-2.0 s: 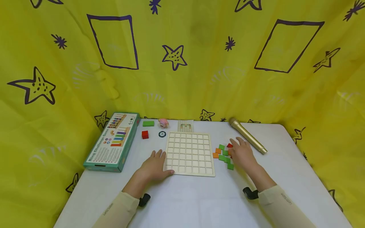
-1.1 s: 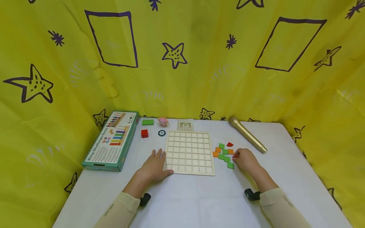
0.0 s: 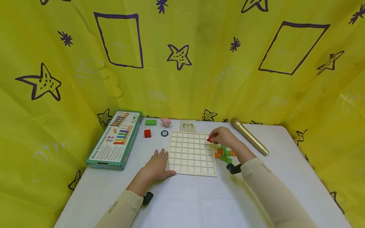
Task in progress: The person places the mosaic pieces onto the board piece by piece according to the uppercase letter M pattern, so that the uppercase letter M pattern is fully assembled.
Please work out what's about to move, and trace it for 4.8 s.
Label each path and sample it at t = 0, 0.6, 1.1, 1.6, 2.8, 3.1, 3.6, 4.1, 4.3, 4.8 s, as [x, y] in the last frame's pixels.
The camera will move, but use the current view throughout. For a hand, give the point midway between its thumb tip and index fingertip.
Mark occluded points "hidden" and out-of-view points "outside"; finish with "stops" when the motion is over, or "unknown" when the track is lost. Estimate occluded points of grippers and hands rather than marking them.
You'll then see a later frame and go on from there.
red quarter-circle mosaic piece: [209, 140] [192, 139] [182, 142] [179, 144] stops
right hand: [213, 140] [195, 138] [184, 141] [182, 143] [182, 144] [183, 143] [192, 144] [204, 147] [209, 148] [222, 153]

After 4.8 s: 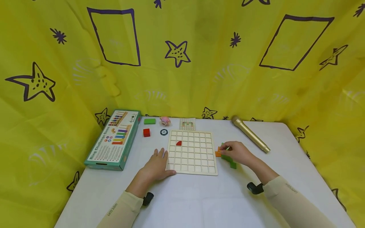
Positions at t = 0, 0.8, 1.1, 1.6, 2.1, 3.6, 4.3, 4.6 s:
green square mosaic piece: [233, 165] [233, 165] [233, 165] [233, 166] [231, 167] [210, 146] [200, 144] [195, 143]
right hand: [223, 152] [235, 164] [236, 166] [236, 167] [235, 167] [213, 145] [203, 142] [198, 142]

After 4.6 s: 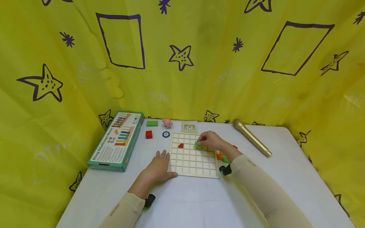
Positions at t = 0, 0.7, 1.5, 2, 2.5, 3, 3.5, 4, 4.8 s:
green square mosaic piece: [197, 146] [190, 145] [186, 146] stops
right hand: [200, 144] [193, 143] [190, 145] [189, 146] [189, 146] [189, 145] [191, 144] [198, 142] [211, 140]

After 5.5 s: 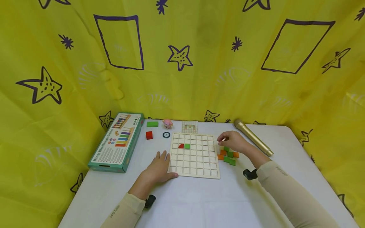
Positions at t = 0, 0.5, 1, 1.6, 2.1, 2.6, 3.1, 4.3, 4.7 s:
orange square mosaic piece: [236, 155] [236, 155] [236, 155] [236, 155] [236, 154] [236, 154] [236, 154] [228, 147] [224, 146]
right hand: [221, 143] [228, 143] [234, 148] [237, 152] [238, 156] [239, 155] [239, 155] [232, 146] [228, 145]

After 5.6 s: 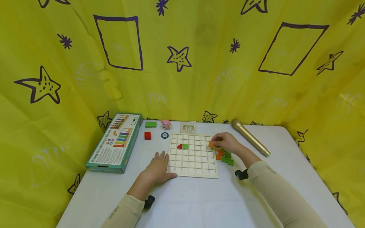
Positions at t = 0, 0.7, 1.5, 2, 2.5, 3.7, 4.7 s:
orange square mosaic piece: [211, 144] [204, 144] [197, 145] [193, 145] stops
right hand: [215, 143] [208, 142] [201, 143] [197, 144] [195, 145] [195, 147] [200, 146]

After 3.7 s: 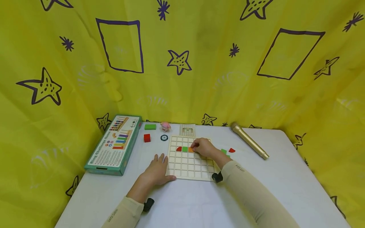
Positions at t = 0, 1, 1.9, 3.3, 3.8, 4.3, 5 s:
right hand: [194, 149] [199, 148] [210, 151] [225, 157] [230, 162] [232, 165] [230, 166]

